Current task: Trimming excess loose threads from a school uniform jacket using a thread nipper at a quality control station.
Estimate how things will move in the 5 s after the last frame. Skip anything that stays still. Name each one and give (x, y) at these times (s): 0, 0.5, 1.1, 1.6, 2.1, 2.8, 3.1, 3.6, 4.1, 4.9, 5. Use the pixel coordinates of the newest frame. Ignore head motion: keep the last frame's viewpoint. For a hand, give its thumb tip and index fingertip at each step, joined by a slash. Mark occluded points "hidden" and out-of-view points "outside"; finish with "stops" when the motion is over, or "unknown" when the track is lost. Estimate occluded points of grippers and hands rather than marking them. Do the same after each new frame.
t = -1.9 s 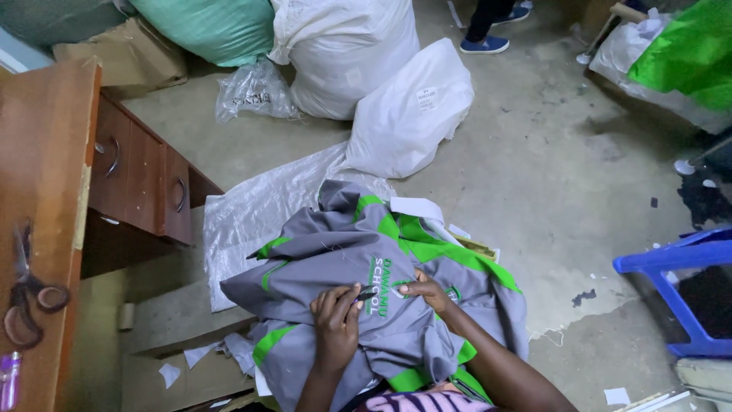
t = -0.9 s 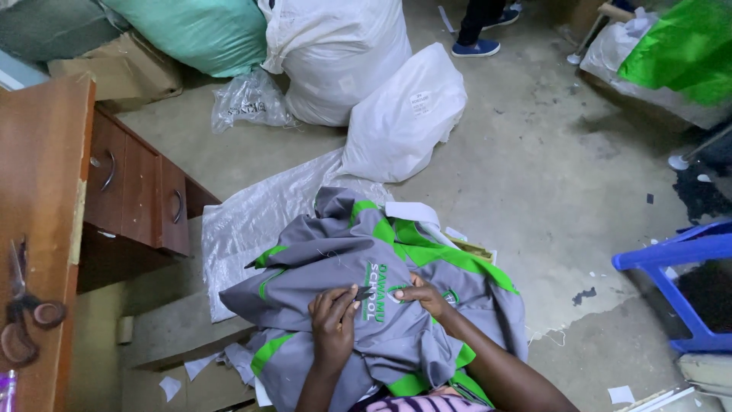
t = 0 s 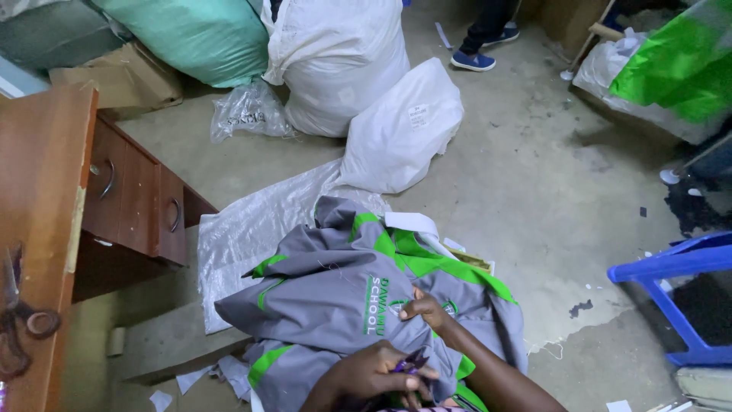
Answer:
purple and black thread nipper: (408, 365) (358, 304) (361, 304) (362, 304) (359, 301) (365, 303) (360, 302) (361, 299) (368, 301) stops
left hand: (414, 380)/(434, 372) (359, 309)/(351, 283) (367, 314)/(359, 290) (365, 311)/(363, 291) (360, 309)/(356, 292) (367, 312)/(360, 295) (362, 310)/(355, 294) (362, 306)/(358, 293) (371, 310)/(362, 293) stops

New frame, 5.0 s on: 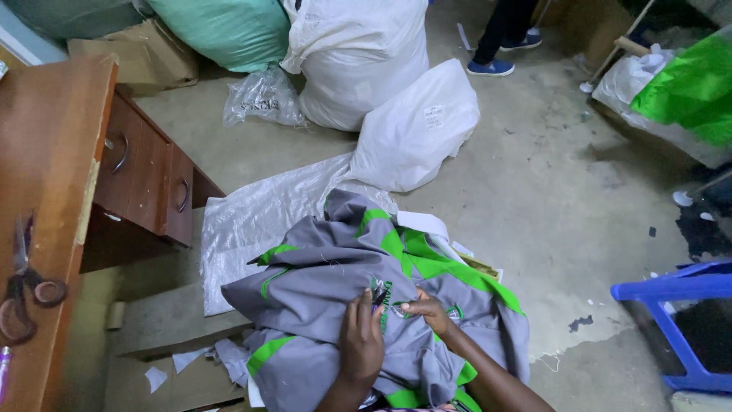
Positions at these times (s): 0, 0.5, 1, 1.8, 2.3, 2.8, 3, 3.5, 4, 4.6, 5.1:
purple and black thread nipper: (377, 300) (371, 300) (372, 302) (371, 299) (370, 297) (370, 293) (370, 293) (369, 291) (375, 296) (376, 294) (349, 299)
left hand: (382, 309)/(370, 291) (374, 312)/(364, 294) (374, 311)/(365, 293) (371, 310)/(366, 291) (370, 305)/(370, 284) (371, 301)/(372, 282) (368, 299)/(371, 284) (366, 297)/(368, 282) (373, 306)/(369, 287) (375, 304)/(371, 287) (370, 296)/(359, 278)

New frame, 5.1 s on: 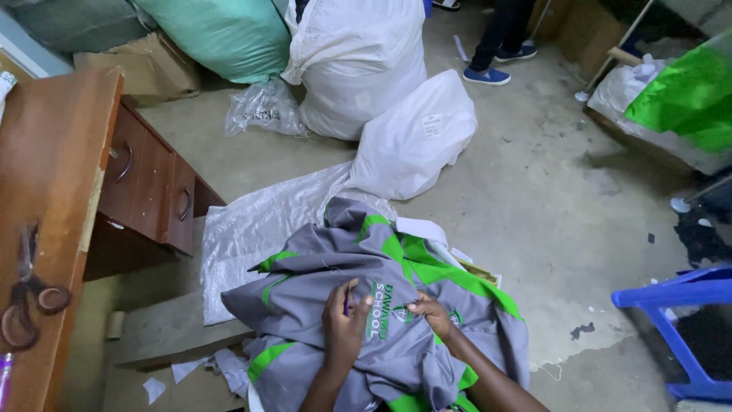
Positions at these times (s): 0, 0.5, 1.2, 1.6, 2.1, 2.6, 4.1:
purple and black thread nipper: (349, 302) (349, 295) hidden hidden (375, 303) (383, 304) (378, 310)
left hand: (369, 298)/(358, 281) (361, 290)/(360, 298) (312, 289)/(320, 283) (308, 303)/(316, 296) (373, 312)/(365, 285) (388, 312)/(377, 289) (383, 315)/(372, 295)
right hand: (408, 307)/(399, 294) (407, 305)/(399, 298) (422, 311)/(408, 303) (412, 311)/(405, 303) (408, 291)/(399, 287) stops

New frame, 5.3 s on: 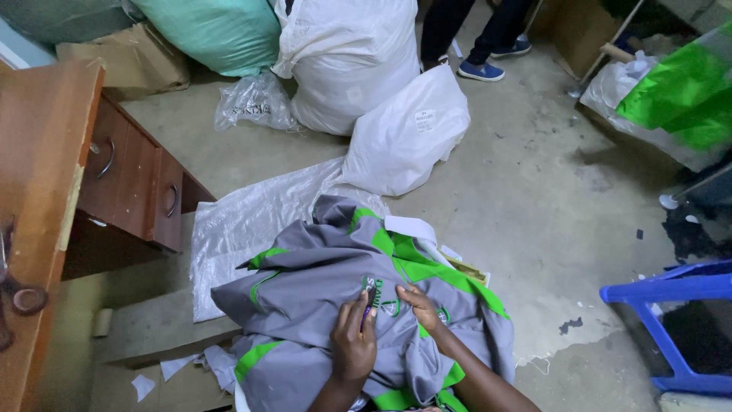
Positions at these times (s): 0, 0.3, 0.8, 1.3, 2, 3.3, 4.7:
purple and black thread nipper: (369, 304) (372, 303) (350, 293) (351, 292) hidden hidden hidden
left hand: (371, 310)/(367, 293) (372, 309)/(368, 292) (358, 303)/(367, 286) (352, 305)/(368, 283) (366, 295)/(371, 286) stops
right hand: (410, 307)/(397, 289) (399, 294)/(390, 286) (399, 291)/(392, 288) (403, 301)/(398, 289) (395, 291)/(383, 282) (400, 299)/(395, 290) (392, 297)/(386, 283)

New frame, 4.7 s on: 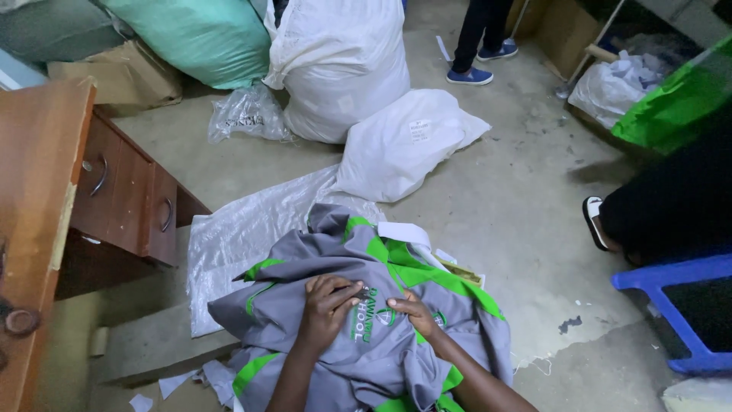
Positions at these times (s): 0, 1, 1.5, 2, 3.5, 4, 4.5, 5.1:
left hand: (358, 300)/(363, 285) (379, 312)/(371, 295) (376, 316)/(372, 303) (387, 318)/(385, 304) (375, 320)/(373, 307) stops
right hand: (387, 301)/(381, 287) (397, 295)/(392, 292) (394, 286)/(386, 293) (396, 285)/(395, 295) (392, 284)/(379, 281) (392, 283)/(392, 293) (392, 284)/(379, 284) (391, 284)/(378, 287)

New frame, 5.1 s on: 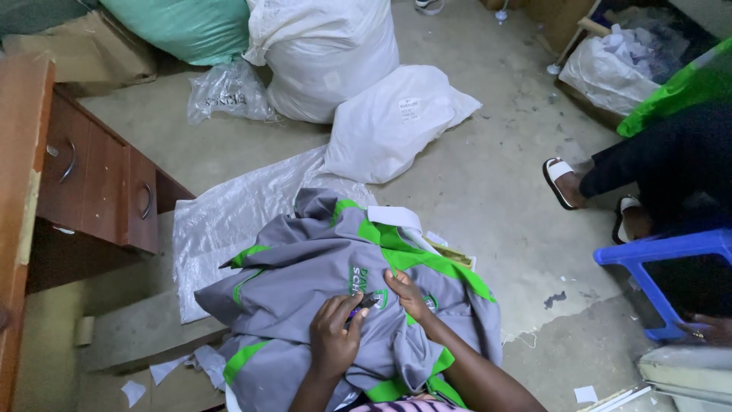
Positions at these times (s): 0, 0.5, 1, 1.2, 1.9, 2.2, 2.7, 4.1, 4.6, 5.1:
purple and black thread nipper: (364, 304) (365, 305) (364, 306) (365, 304) (364, 304) (364, 305) (369, 299) (362, 326) (356, 319) (350, 312)
left hand: (364, 308)/(362, 295) (364, 308)/(362, 295) (364, 309)/(364, 297) (364, 307)/(364, 295) (362, 308)/(362, 295) (363, 308)/(362, 296) (365, 304)/(367, 292) (371, 318)/(384, 321) (399, 372)/(418, 365) (353, 320)/(347, 293)
right hand: (383, 271)/(369, 273) (383, 270)/(369, 272) (382, 271)/(369, 270) (381, 272)/(368, 270) (381, 272)/(368, 270) (381, 272)/(368, 267) (380, 272)/(369, 269) (385, 272)/(378, 278) (390, 270)/(383, 261) (375, 290)/(371, 261)

